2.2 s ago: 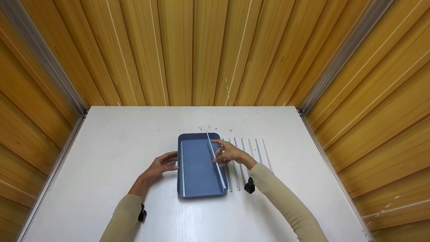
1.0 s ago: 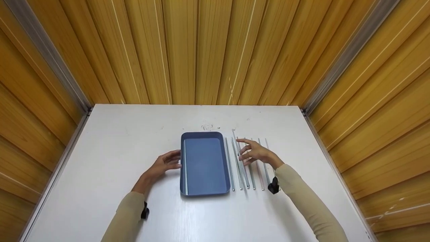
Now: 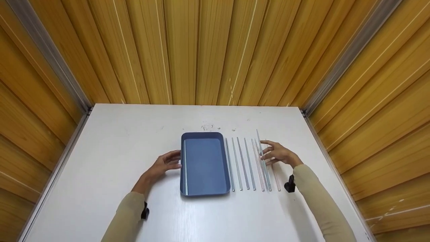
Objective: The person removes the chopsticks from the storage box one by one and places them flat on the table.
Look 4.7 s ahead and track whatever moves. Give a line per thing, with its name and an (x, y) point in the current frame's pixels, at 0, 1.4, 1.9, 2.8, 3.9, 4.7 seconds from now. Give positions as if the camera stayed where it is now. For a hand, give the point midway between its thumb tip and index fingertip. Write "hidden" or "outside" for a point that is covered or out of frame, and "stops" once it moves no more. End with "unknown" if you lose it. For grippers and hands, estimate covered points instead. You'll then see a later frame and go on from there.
light blue chopstick: (263, 159) (280, 164) stops
right hand: (266, 152) (284, 159) (283, 161) (271, 150) (220, 154) (195, 165)

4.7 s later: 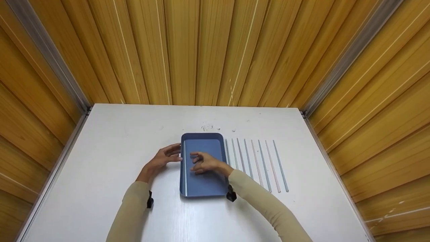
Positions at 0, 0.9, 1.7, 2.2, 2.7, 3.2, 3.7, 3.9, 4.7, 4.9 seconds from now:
pale green chopstick: (185, 167) (191, 168) (196, 167) (204, 164) (211, 162) (218, 159) (226, 157) (230, 157) (251, 156) (259, 157)
right hand: (195, 165) (193, 168) (198, 165) (206, 162) (213, 159) (221, 157) (229, 154) (233, 153) (255, 152) (263, 154)

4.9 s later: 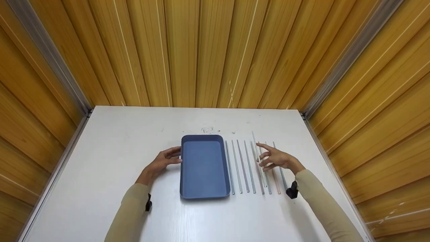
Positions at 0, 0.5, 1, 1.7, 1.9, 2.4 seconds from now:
pale green chopstick: (259, 159) (275, 166) (285, 166) (289, 169) stops
right hand: (263, 156) (279, 161) (288, 163) (293, 167) stops

